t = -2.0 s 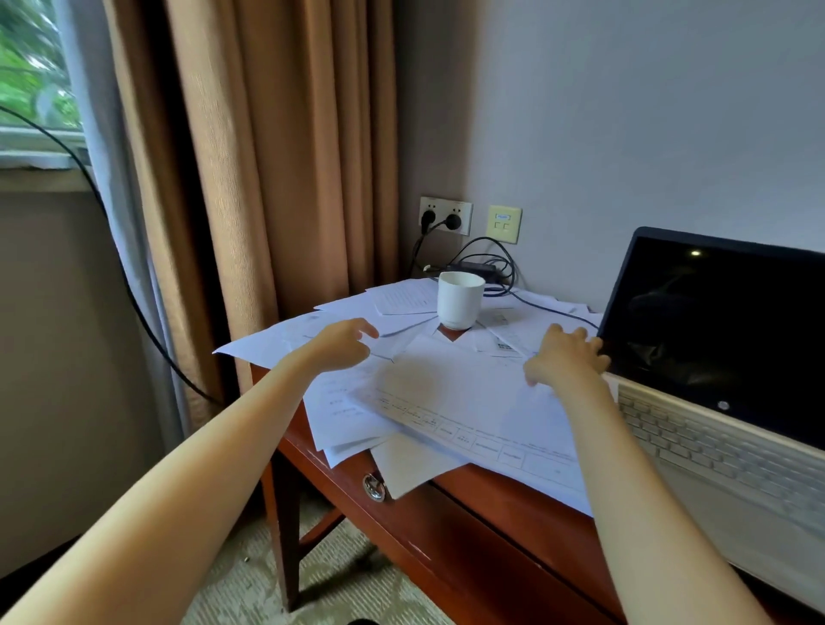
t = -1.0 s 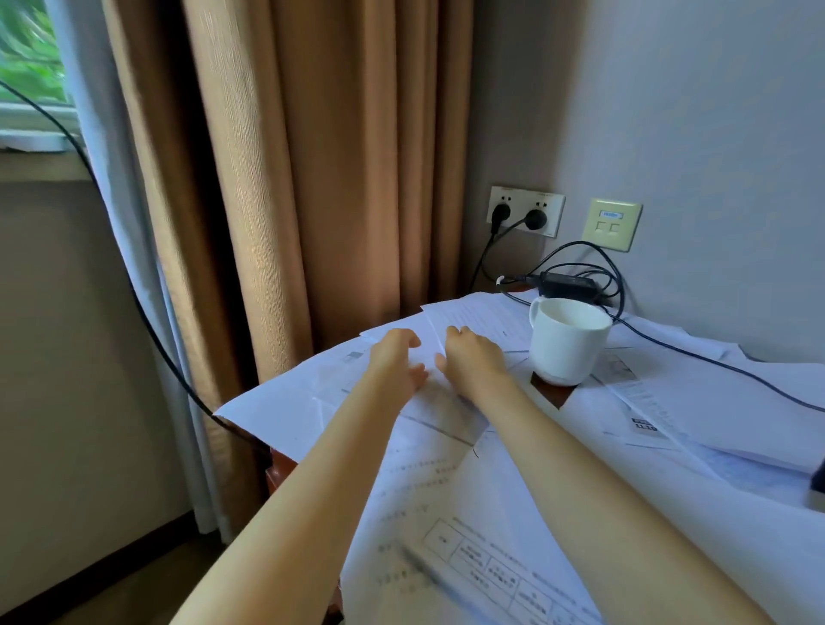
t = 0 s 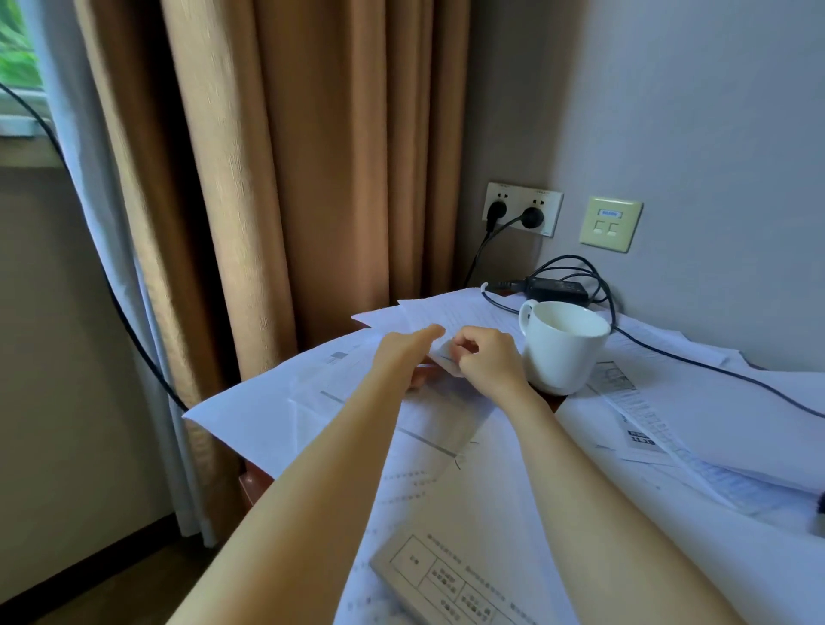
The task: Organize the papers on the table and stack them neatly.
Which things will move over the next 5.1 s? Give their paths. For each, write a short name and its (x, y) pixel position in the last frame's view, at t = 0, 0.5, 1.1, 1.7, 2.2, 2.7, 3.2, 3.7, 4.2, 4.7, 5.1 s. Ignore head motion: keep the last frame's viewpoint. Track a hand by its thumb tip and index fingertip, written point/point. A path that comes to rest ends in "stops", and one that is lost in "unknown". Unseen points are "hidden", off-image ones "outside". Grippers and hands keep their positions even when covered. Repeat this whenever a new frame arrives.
bunch of white printed papers: (451, 318) (457, 257) (418, 228) (389, 319) (410, 375) (414, 370) (406, 367) (369, 305) (432, 306) (611, 207) (776, 390)
left hand: (441, 327)/(433, 349) (443, 277)/(449, 278) (389, 242)/(383, 234) (373, 357)/(364, 349) (314, 382)/(295, 380) (322, 383)/(304, 377) (335, 382)/(329, 361) (289, 357)/(274, 342) (348, 384)/(329, 351) (432, 247)/(429, 220) (543, 206)/(504, 181)
right hand: (453, 346)/(446, 357) (493, 320)/(479, 331) (487, 333)/(482, 313) (440, 330)/(440, 333) (477, 381)/(487, 385) (476, 387)/(506, 371) (463, 379)/(491, 372) (476, 324)/(466, 351) (504, 347)/(511, 320) (642, 318)/(640, 274) (726, 274)/(723, 240)

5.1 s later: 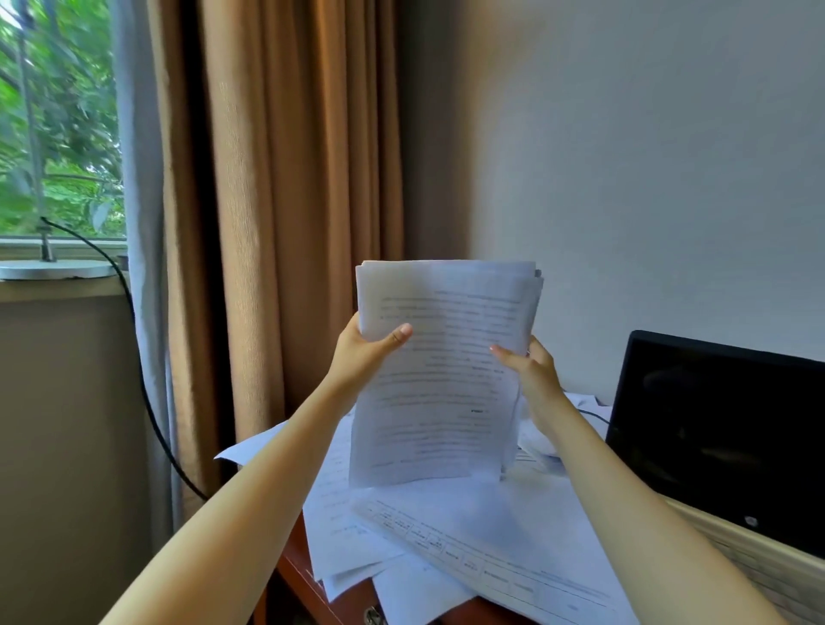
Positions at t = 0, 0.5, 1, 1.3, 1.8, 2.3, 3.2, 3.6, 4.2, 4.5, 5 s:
bunch of white printed papers: (441, 371) (450, 373) (482, 353) (522, 393) (503, 444) (516, 510) (504, 543) stops
stack of white text pages: (333, 496) (333, 496) (333, 496) (333, 496) (333, 496) (333, 496) (333, 496) (329, 452) (320, 444) (331, 451) (336, 466)
left hand: (408, 324)/(397, 314) (399, 316)/(388, 318) (403, 338)/(395, 348) (397, 401)/(395, 385) (398, 405)/(390, 391) (391, 448)/(384, 428) (343, 465)/(357, 471) (272, 471)/(278, 477) (284, 466)/(282, 450) (325, 475)/(324, 457) (361, 498)/(359, 489)
right hand: (491, 345)/(495, 331) (488, 360)/(494, 343) (529, 393)/(527, 384) (582, 395)/(584, 382) (561, 422)/(561, 409) (586, 480)/(590, 479) (484, 483)/(488, 443) (304, 563)/(327, 483) (355, 473)/(367, 465) (389, 434)/(402, 425) (350, 485)/(346, 479)

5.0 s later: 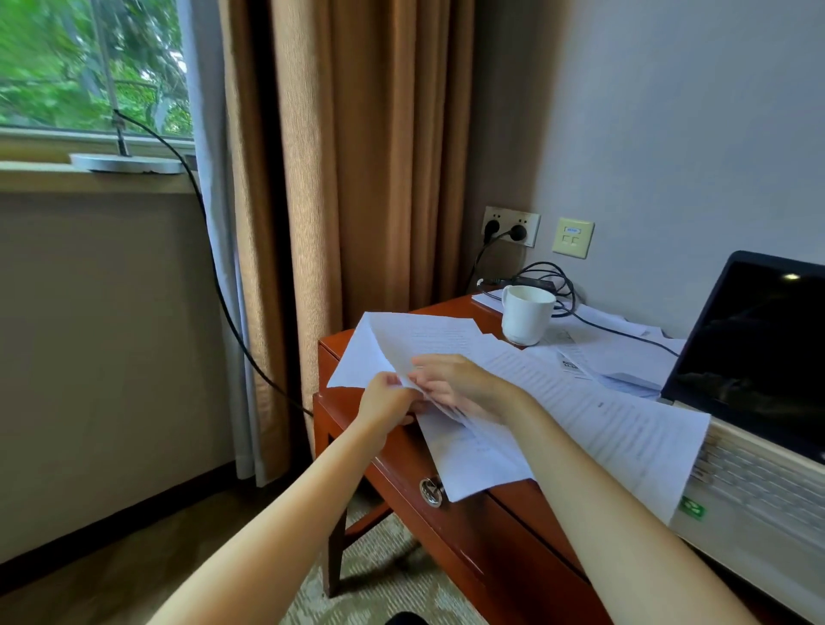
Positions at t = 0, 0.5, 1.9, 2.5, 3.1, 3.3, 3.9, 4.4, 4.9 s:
bunch of white printed papers: (593, 425) (593, 425) (593, 425) (598, 421) (572, 410) (571, 431) stops
stack of white text pages: (406, 354) (425, 364) (430, 377) (424, 368) (310, 219) (328, 153) (525, 200) (660, 240) (636, 282)
left hand: (421, 391)/(418, 385) (394, 394)/(374, 358) (362, 334)/(364, 357) (382, 374)/(368, 358) (295, 282)/(276, 262) (314, 247)/(292, 226) (422, 291)/(397, 279) (427, 296)/(416, 288) (422, 297)/(415, 296)
right hand: (414, 376)/(409, 373) (451, 358)/(444, 349) (434, 421)/(406, 394) (486, 403)/(476, 390) (451, 386)/(452, 381) (389, 368)/(419, 351) (548, 307)/(556, 297) (653, 321)/(655, 310) (661, 315)/(657, 304)

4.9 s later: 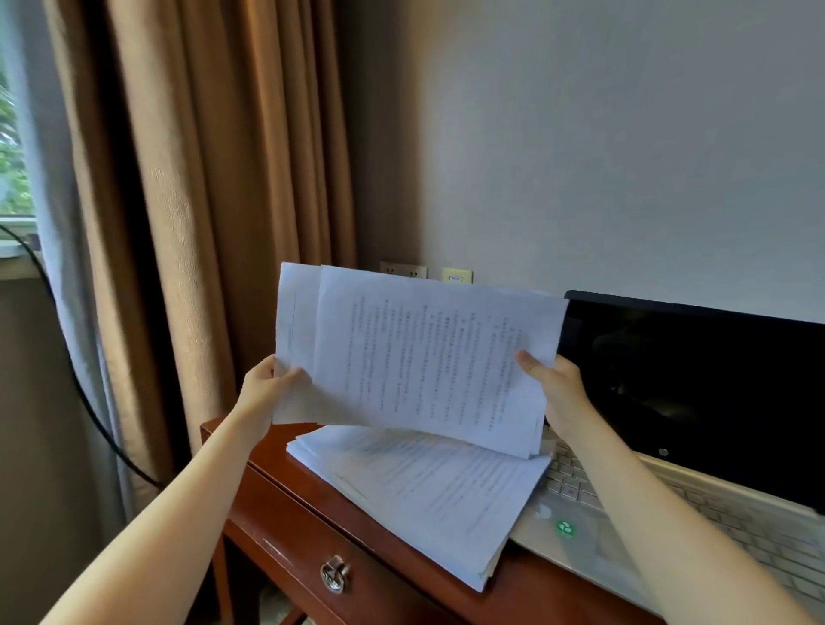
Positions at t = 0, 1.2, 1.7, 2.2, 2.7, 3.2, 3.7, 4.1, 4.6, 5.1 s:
stack of white text pages: (423, 358) (431, 377) (425, 471) (398, 483) (348, 476) (368, 371) (370, 392) (378, 352) (382, 344) (384, 348)
left hand: (305, 366)/(299, 365) (338, 362)/(323, 350) (353, 429)/(337, 414) (300, 427)/(286, 445) (261, 448)/(253, 456) (270, 367)/(267, 372) (291, 353)/(274, 334) (274, 350)/(267, 346) (334, 319)/(327, 312) (347, 288)/(328, 275)
right hand: (515, 354)/(513, 344) (498, 377)/(499, 372) (512, 460)/(549, 441) (483, 445)/(517, 427) (424, 451)/(444, 420) (461, 366)/(458, 355) (443, 349)/(449, 339) (474, 341)/(472, 349) (445, 372)/(448, 354) (430, 309)/(437, 300)

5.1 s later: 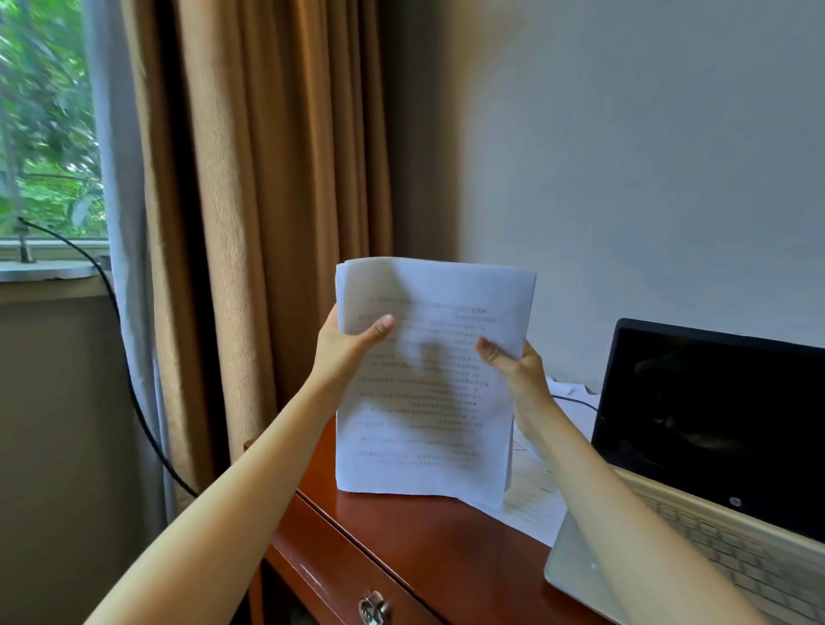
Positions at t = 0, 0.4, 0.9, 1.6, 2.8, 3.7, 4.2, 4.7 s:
stack of white text pages: (429, 376) (425, 381) (454, 358) (432, 388) (421, 409) (395, 455) (393, 457) (381, 455)
white form sheets with QR code: (535, 496) (535, 496) (535, 496) (535, 496) (535, 496) (535, 496) (535, 496) (508, 482)
left hand: (396, 315)/(375, 301) (379, 338)/(371, 333) (352, 373)/(346, 369) (357, 388)/(350, 386) (340, 415)/(334, 415) (490, 499)/(461, 452) (471, 490)/(470, 473) (441, 469)/(440, 460)
right hand: (477, 337)/(483, 328) (466, 355)/(466, 343) (509, 339)/(507, 355) (515, 390)/(518, 377) (498, 403)/(499, 398) (482, 474)/(472, 468) (483, 469)/(478, 471) (466, 499)/(480, 482)

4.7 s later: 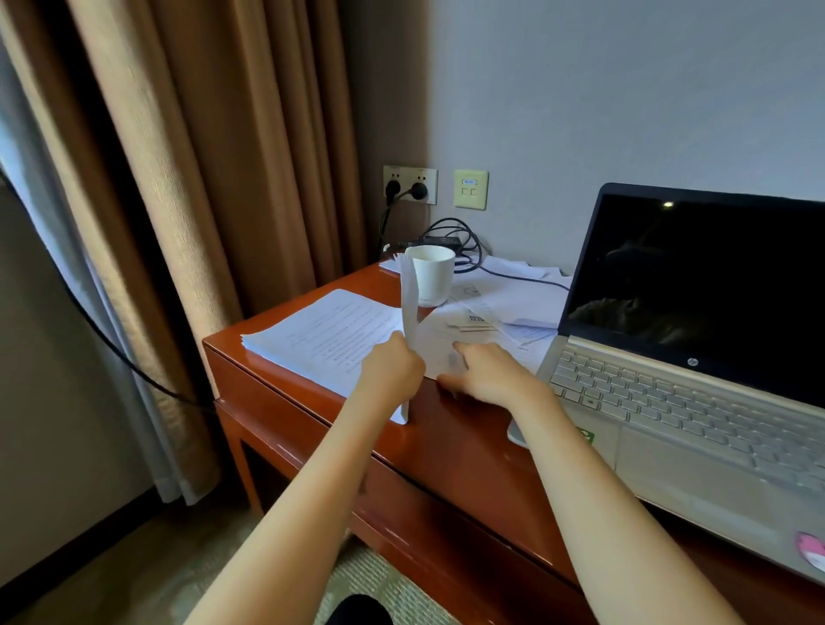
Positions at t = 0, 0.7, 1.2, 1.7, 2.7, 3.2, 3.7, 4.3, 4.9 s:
stack of white text pages: (346, 340) (326, 340) (325, 340) (358, 344) (369, 355) stops
white form sheets with QR code: (464, 335) (441, 339) (458, 313) (491, 314) (487, 306) (524, 314) (516, 301) (487, 288) (400, 242)
left hand: (409, 349)/(409, 342) (389, 341)/(385, 325) (389, 344)/(383, 327) (422, 373)/(426, 367) (491, 353)/(492, 370) (515, 350)/(517, 360) (512, 406)/(471, 349) (474, 313)/(484, 307) (411, 285)/(418, 274)
right hand: (435, 377)/(450, 361) (450, 381)/(446, 361) (492, 339)/(489, 339) (511, 334)/(512, 340) (490, 348)/(481, 335) (513, 449)/(513, 336) (506, 442)/(508, 310) (507, 441)/(506, 306) (495, 437)/(513, 303)

